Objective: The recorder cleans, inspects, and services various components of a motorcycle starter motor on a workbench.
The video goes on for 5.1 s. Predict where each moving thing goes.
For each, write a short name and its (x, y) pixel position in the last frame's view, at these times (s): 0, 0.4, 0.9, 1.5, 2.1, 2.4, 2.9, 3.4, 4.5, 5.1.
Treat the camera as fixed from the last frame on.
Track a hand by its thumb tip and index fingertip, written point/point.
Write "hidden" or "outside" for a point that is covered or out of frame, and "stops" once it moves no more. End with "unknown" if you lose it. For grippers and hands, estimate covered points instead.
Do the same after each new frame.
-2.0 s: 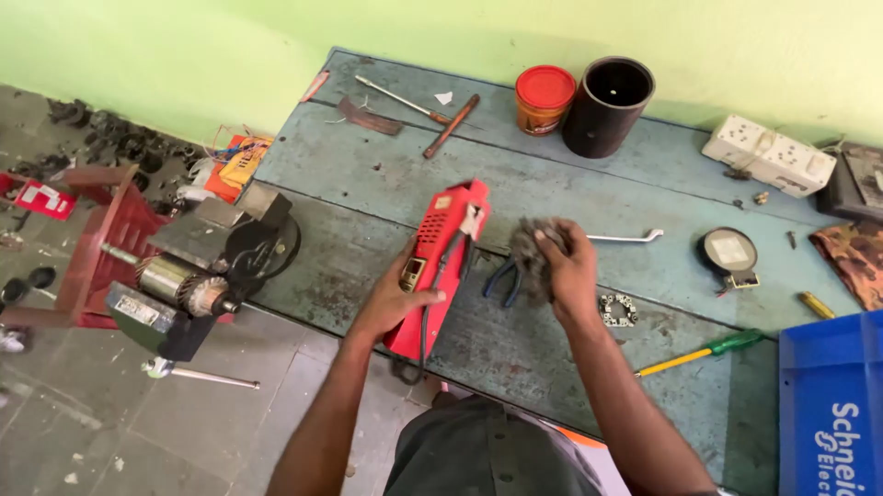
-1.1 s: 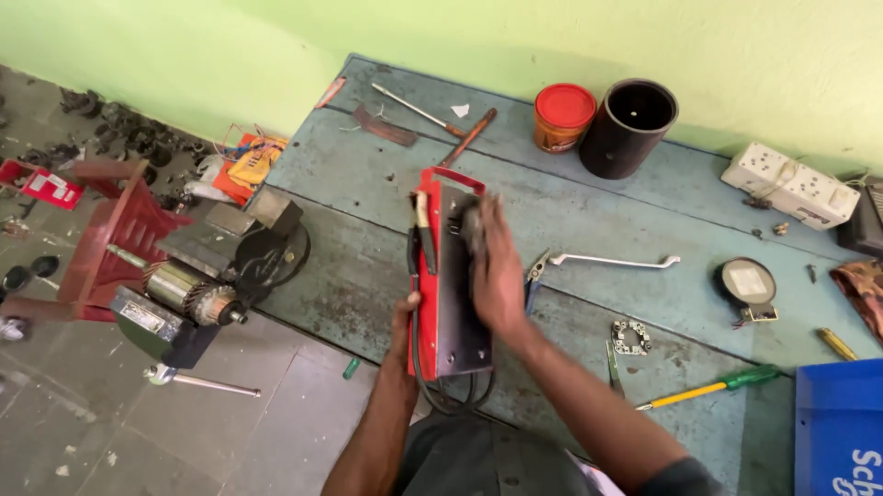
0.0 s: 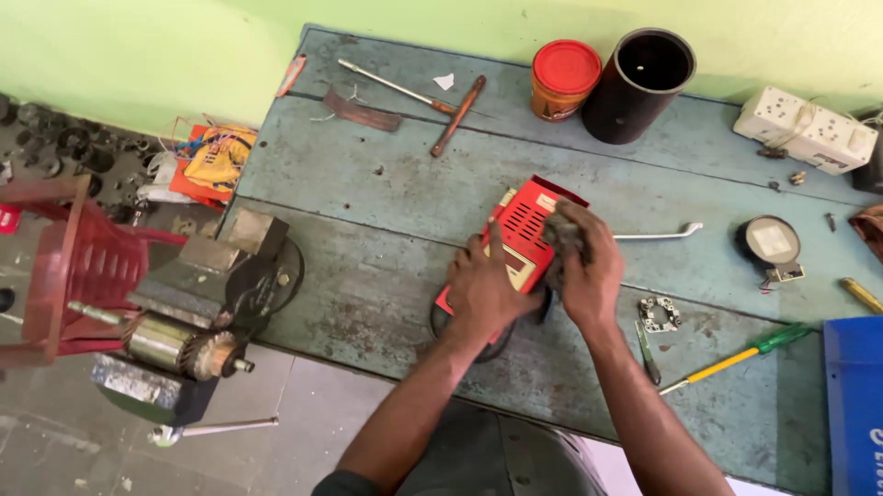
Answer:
red battery tester: (510, 251) (531, 265) (538, 248) stops
dirty grey cleaning rag: (561, 237) (516, 206) (524, 198) (525, 193) (528, 193) (508, 144) (363, 94) (500, 70) (271, 154) (279, 214)
T-handle socket wrench: (432, 103) (432, 103) (432, 103) (438, 97) (422, 193) (427, 236) (414, 239) (419, 234) (426, 242) (406, 236)
curved brown strip: (363, 112) (363, 112) (377, 119) (422, 109) (414, 196) (422, 234) (428, 243) (422, 233) (431, 237) (428, 241)
white paper scrap: (444, 81) (444, 81) (444, 81) (444, 81) (444, 81) (444, 81) (363, 55) (314, 48) hidden hidden
orange utility knife: (291, 76) (291, 76) (291, 76) (291, 76) (291, 76) (291, 76) (291, 76) (291, 76) (237, 178) hidden
left hand: (541, 296)/(490, 219) (459, 178)/(434, 167) (375, 119)/(363, 94) (435, 122)/(435, 90) (419, 196)/(418, 186) (428, 251)/(429, 234) (436, 261)/(439, 251) (429, 258)/(435, 237) stops
right hand: (571, 245)/(567, 207) (524, 216)/(513, 188) (532, 211)/(525, 182) (534, 209)/(529, 177) (536, 207)/(531, 180) (518, 152)/(511, 132) (361, 114)/(355, 92) (498, 78)/(500, 61) (299, 164)/(264, 160) (282, 210)/(268, 210)

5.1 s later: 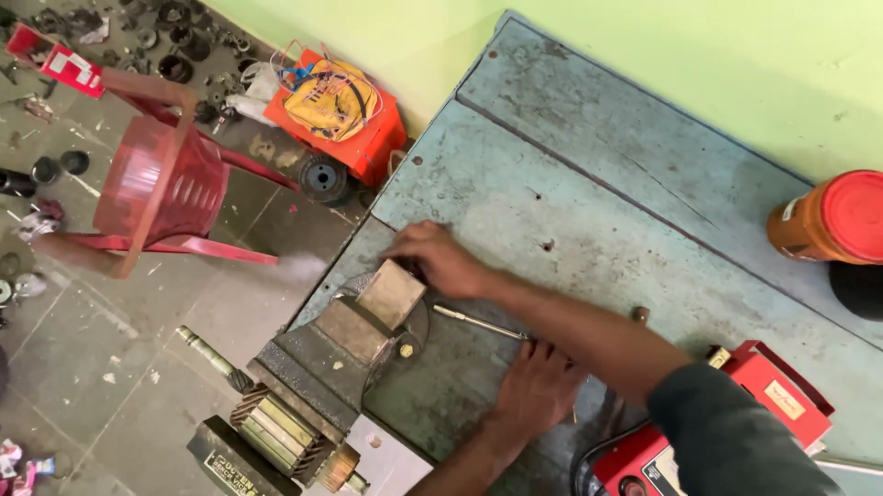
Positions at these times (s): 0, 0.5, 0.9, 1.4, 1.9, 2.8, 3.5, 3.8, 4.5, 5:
red battery tester: (752, 406) (752, 406) (752, 406) (752, 406) (752, 406) (752, 406) (742, 457) (709, 435) (774, 489) (785, 488)
dirty grey cleaning rag: (404, 258) (486, 192) (598, 205) outside outside outside (664, 315) (662, 249) (683, 208) (660, 239)
T-handle socket wrench: (552, 344) (570, 363) (586, 373) (816, 331) outside outside stops
curved brown strip: (581, 366) (574, 367) (577, 369) (778, 362) outside outside stops
left hand: (575, 383)/(586, 365) (572, 384)/(577, 370) (574, 382)/(590, 365) (797, 326)/(811, 300) outside outside (663, 316)/(671, 311) (689, 261)/(671, 198) (673, 231)/(696, 217) (666, 239)/(685, 204)
right hand: (408, 253)/(393, 250) (489, 211)/(484, 212) (609, 219)/(592, 179) outside outside outside (777, 492)/(765, 436) (661, 459)/(702, 420) outside/(826, 460) outside/(861, 465)

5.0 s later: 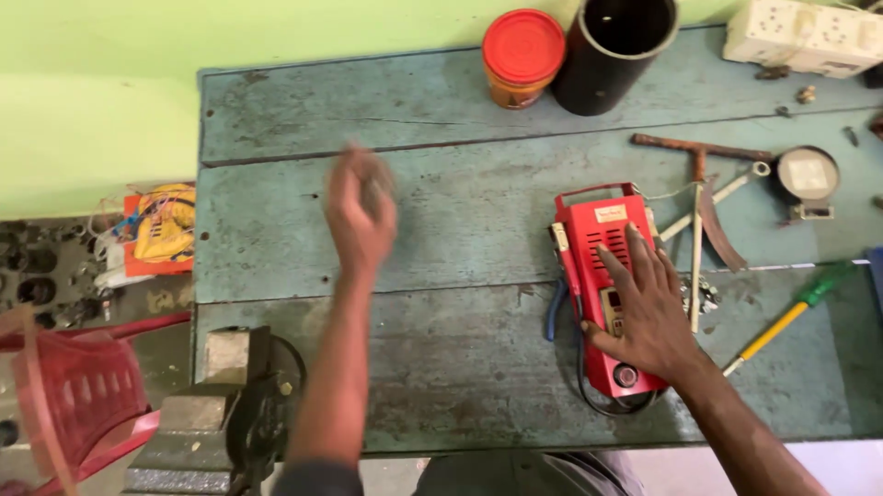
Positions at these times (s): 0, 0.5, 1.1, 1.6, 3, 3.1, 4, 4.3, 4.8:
red battery tester: (614, 292) (617, 287) (633, 280) (636, 276) (684, 218) stops
dirty grey cleaning rag: (373, 186) (484, 125) (519, 140) (523, 265) (521, 159) (467, 151) (394, 199) (302, 316) (182, 300)
left hand: (377, 183)/(366, 151) (493, 144)/(493, 120) (503, 139)/(518, 115) (503, 288)/(544, 269) outside outside (193, 495)/(128, 481) (179, 488)/(122, 484) (191, 463)/(129, 461)
right hand: (583, 324)/(606, 245) (588, 328)/(601, 252) (622, 319)/(638, 236) (633, 323)/(658, 245) (501, 170)/(512, 143) (447, 163)/(451, 139) (386, 204)/(386, 193) (327, 304)/(289, 294) (204, 310)/(177, 306)

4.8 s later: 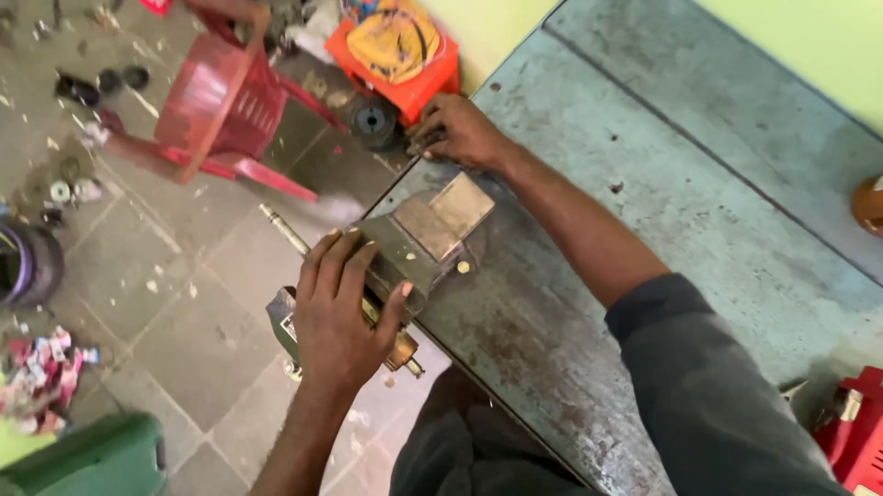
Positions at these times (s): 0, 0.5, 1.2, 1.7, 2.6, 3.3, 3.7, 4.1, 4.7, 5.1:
dirty grey cleaning rag: (422, 135) (506, 184) (492, 292) (543, 243) (442, 345) (678, 305) (484, 320) (690, 312) (619, 369) (527, 398)
left hand: (404, 287)/(370, 245) (398, 283)/(365, 244) (383, 302)/(363, 279) (374, 293)/(362, 283) (378, 291)/(359, 282) (377, 292)/(352, 289) (383, 293)/(356, 288) (376, 286)/(352, 282) (381, 282)/(362, 282) (379, 267)/(361, 272)
right hand: (429, 157)/(414, 136) (509, 195)/(493, 183) (490, 314)/(472, 299) (541, 257)/(546, 231) (461, 338)/(448, 329) (679, 305)/(672, 280) (488, 333)/(476, 321) (702, 311)/(699, 289) (656, 360)/(609, 346) (542, 415)/(526, 395)

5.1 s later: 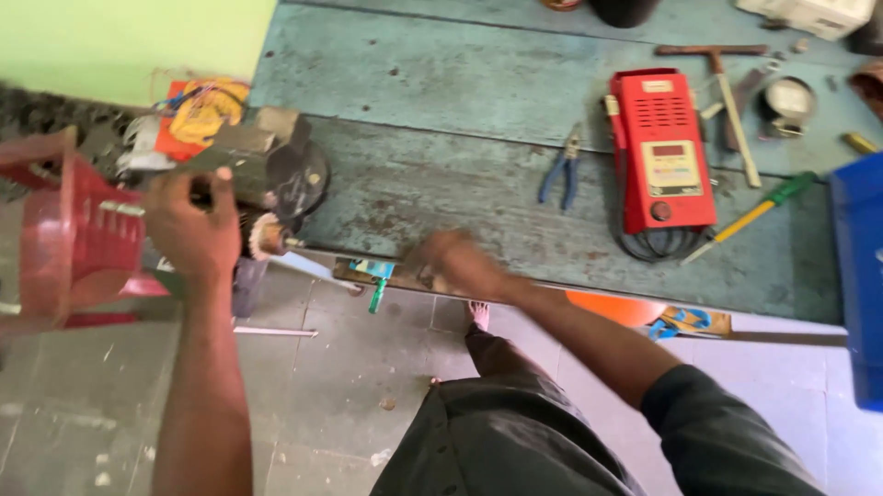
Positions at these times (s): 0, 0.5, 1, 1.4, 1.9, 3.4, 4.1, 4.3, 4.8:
dirty grey cleaning rag: (421, 258) (534, 241) (809, 300) (485, 215) (350, 115) (266, 143) (140, 174) (101, 179) (239, 148)
left hand: (222, 179)/(212, 193) (222, 179)/(213, 183) (221, 185)/(228, 185) (240, 158)/(225, 182) (212, 168)/(197, 171) (216, 188)/(196, 183) outside (59, 197)/(62, 170) (240, 158)/(238, 132)
right hand: (439, 264)/(419, 256) (556, 277)/(527, 250) (797, 331)/(810, 301) (494, 256)/(483, 220) (353, 136)/(339, 104) (270, 148)/(260, 139) (162, 177)/(138, 172) (107, 168)/(102, 155) (178, 182)/(172, 151)

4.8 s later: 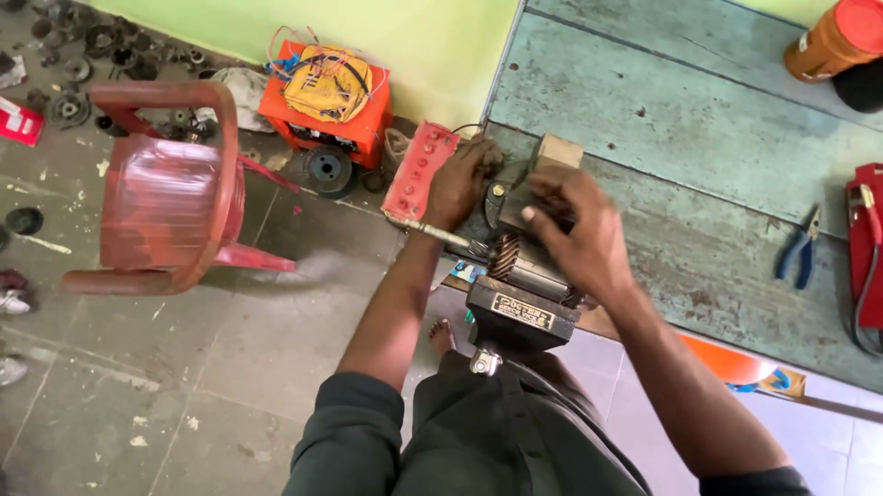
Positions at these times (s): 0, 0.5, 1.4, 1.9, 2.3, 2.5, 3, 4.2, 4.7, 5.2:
dirty grey cleaning rag: (486, 157) (450, 231) (533, 345) (575, 183) (587, 174) (574, 218) (584, 257) (586, 196) (566, 217) (529, 158)
left hand: (481, 167)/(491, 141) (471, 272)/(478, 249) (457, 320)/(477, 320) (414, 282)/(418, 268) (533, 279)/(503, 259) (547, 266)/(518, 251) (543, 266)/(518, 253) (544, 268)/(527, 259) stops
right hand: (531, 210)/(538, 176) (655, 210)/(664, 198) (540, 349)/(527, 321) (575, 188)/(577, 173) (590, 189)/(588, 177) (581, 234)/(568, 213) (586, 254)/(581, 241) (581, 219)/(573, 197) (600, 250)/(575, 246) (526, 165)/(513, 147)

